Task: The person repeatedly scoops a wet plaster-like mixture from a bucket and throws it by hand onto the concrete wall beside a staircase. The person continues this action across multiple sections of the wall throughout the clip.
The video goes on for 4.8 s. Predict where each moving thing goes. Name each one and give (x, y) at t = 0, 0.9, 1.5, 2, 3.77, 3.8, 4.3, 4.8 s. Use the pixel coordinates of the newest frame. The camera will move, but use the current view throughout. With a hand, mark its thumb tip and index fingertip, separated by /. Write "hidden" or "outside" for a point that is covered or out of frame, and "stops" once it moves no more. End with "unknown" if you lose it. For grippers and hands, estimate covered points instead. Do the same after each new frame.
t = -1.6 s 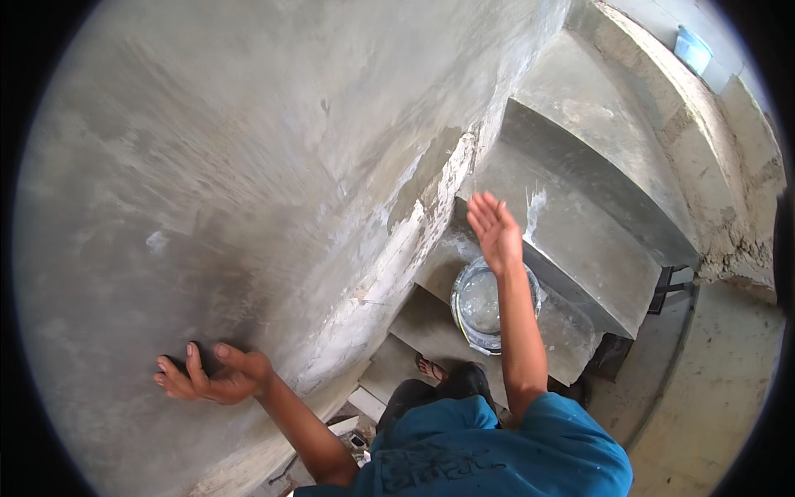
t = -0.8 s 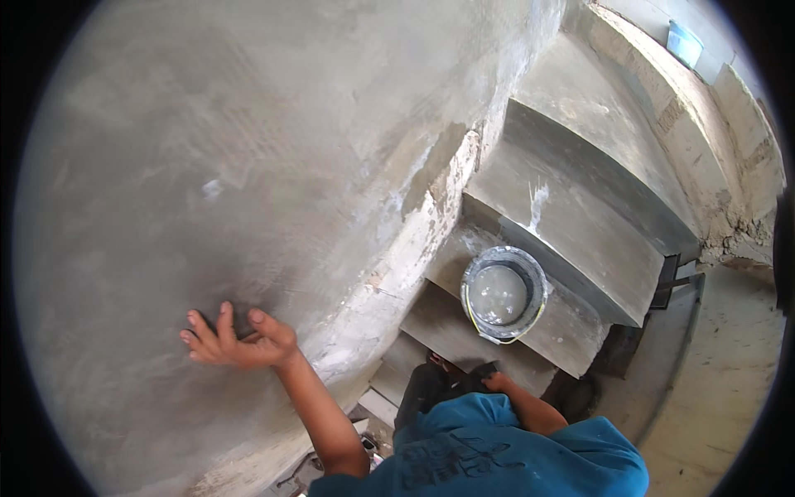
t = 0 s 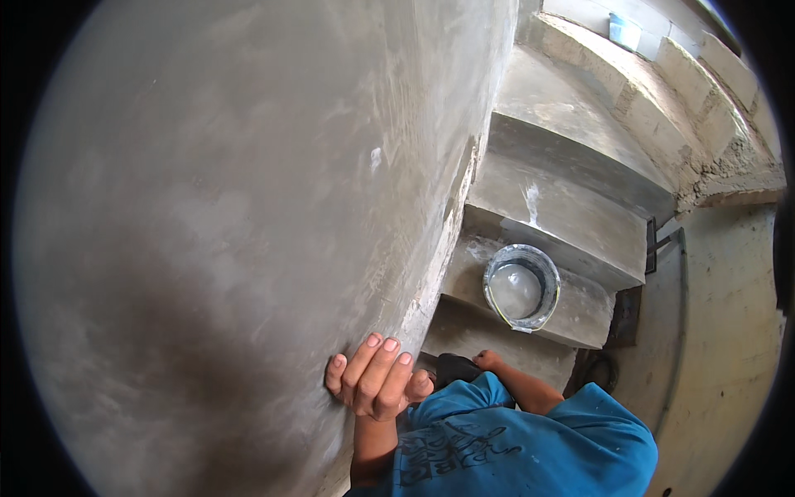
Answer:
left hand: (421, 370)/(406, 360) (415, 408)/(407, 385) outside outside outside outside outside outside

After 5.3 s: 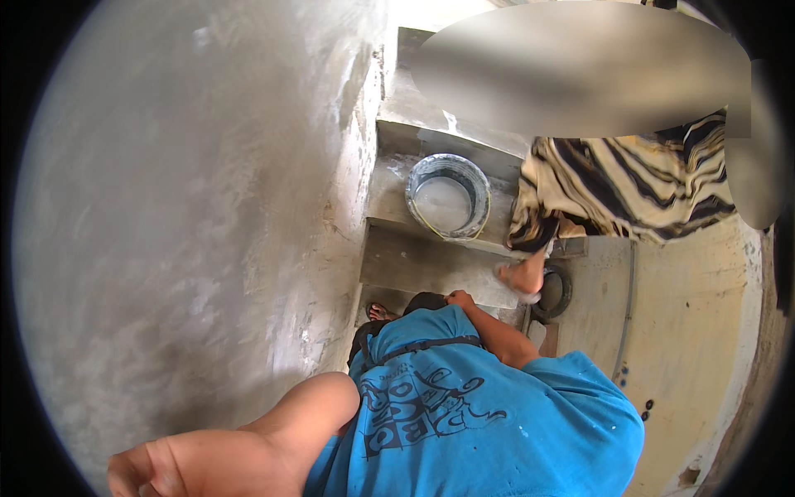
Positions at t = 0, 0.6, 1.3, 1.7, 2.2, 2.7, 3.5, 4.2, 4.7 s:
right hand: (442, 298)/(447, 300) (483, 314)/(487, 316) (490, 313)/(494, 316) (501, 272)/(502, 274) (462, 221)/(457, 228) (442, 211)/(438, 216) (432, 144)/(422, 151) (429, 110)/(411, 114) (453, 217)/(448, 223)

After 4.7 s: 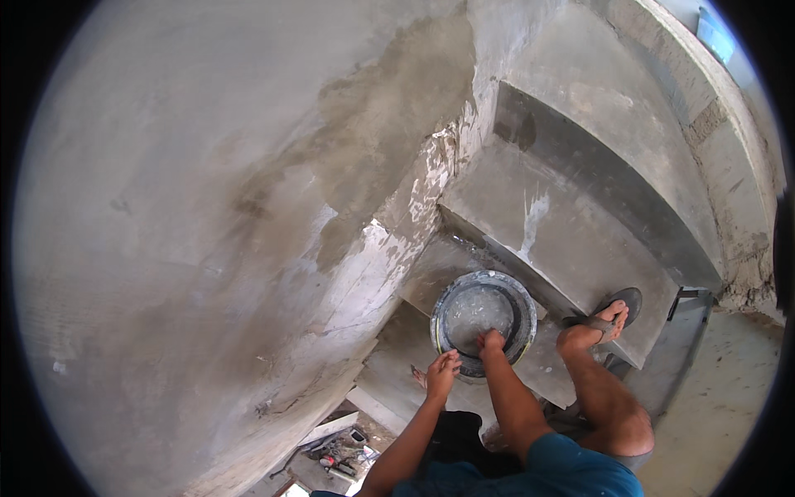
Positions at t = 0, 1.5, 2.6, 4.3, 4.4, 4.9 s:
left hand: (452, 357)/(455, 351) (451, 364)/(440, 348) (457, 371)/(447, 352) stops
right hand: (492, 327)/(486, 328) (487, 266)/(476, 263) (495, 331)/(487, 335) (483, 318)/(472, 320) (470, 308)/(456, 310) (495, 313)/(488, 311)

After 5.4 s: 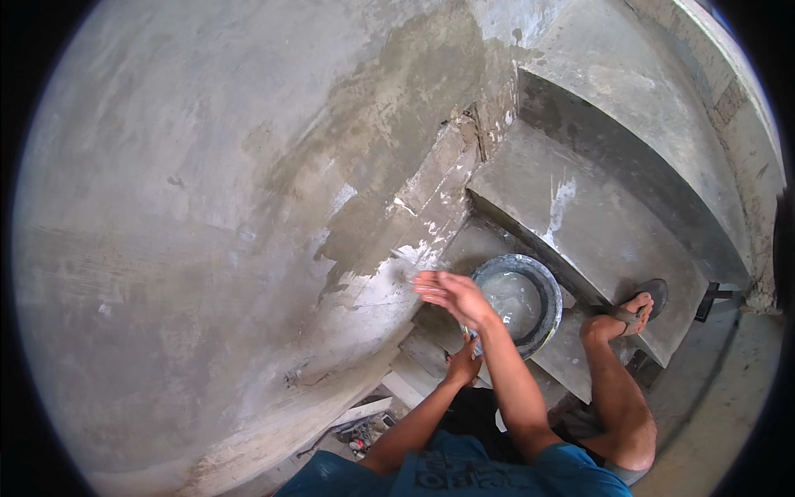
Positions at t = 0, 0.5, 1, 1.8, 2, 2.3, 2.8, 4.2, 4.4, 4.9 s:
left hand: (484, 356)/(478, 336) (483, 358)/(476, 338) (480, 358)/(475, 338) (478, 358)/(474, 339) (478, 358)/(474, 337) (480, 358)/(475, 339) (477, 359)/(473, 338) (481, 340)/(476, 326) (493, 321)/(493, 317) (514, 313)/(520, 315)
right hand: (451, 275)/(432, 279) (525, 304)/(525, 311) (467, 274)/(457, 274) (493, 263)/(484, 262) (525, 302)/(522, 309) (472, 269)/(454, 269) (520, 308)/(516, 313) (497, 267)/(491, 265) (515, 302)/(509, 300) (529, 301)/(525, 303)

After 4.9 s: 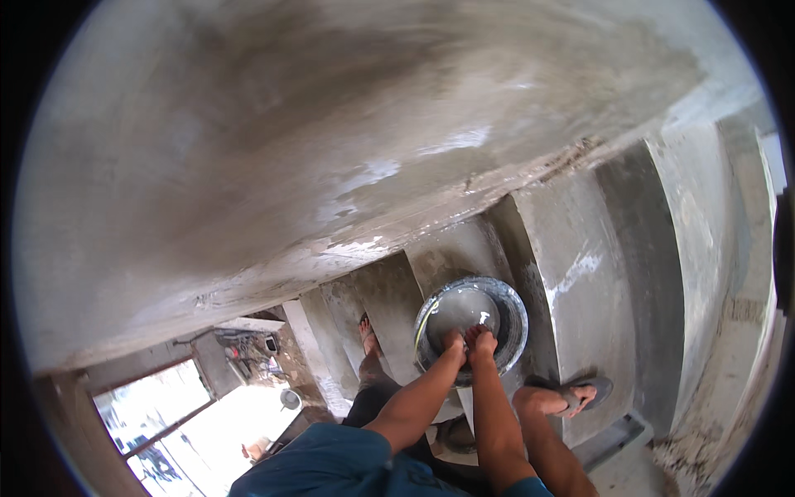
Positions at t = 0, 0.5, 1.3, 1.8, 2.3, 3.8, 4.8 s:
left hand: (458, 326)/(462, 330) (424, 304)/(438, 290) (451, 280)/(470, 253) (447, 320)/(453, 321) (478, 262)/(486, 253) (410, 338)/(414, 335) (457, 317)/(459, 311)
right hand: (482, 326)/(476, 324) (473, 263)/(451, 259) (553, 247)/(530, 236) (476, 330)/(466, 326) (538, 247)/(517, 235) (548, 393)/(545, 373) (482, 306)/(474, 309)

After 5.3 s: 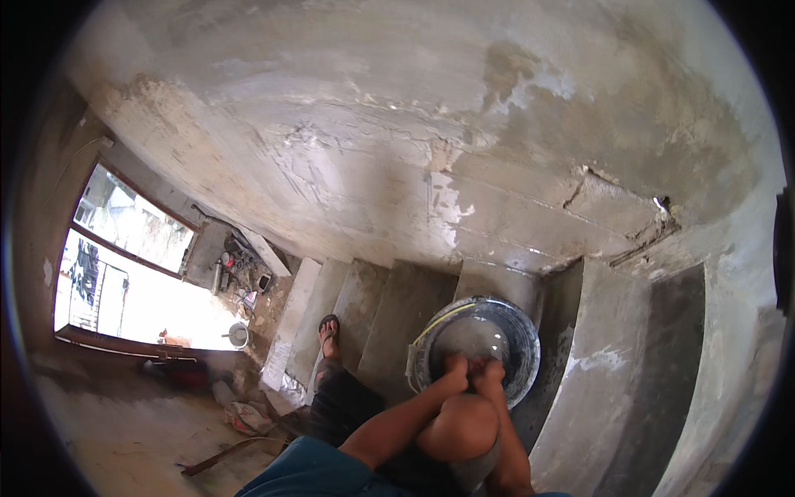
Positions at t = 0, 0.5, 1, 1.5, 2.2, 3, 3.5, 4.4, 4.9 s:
left hand: (463, 348)/(470, 349) (450, 299)/(459, 289) (466, 313)/(479, 301) (464, 350)/(469, 351) (447, 297)/(459, 288) (402, 262)/(418, 238) (472, 353)/(477, 348) (469, 355)/(478, 354) (426, 290)/(438, 277)
right hand: (491, 353)/(483, 350) (521, 290)/(507, 279) (511, 309)/(498, 300) (494, 343)/(488, 339) (517, 275)/(499, 262) (498, 210)/(460, 195) (496, 343)/(489, 342) (496, 346)/(486, 345) (489, 270)/(469, 258)

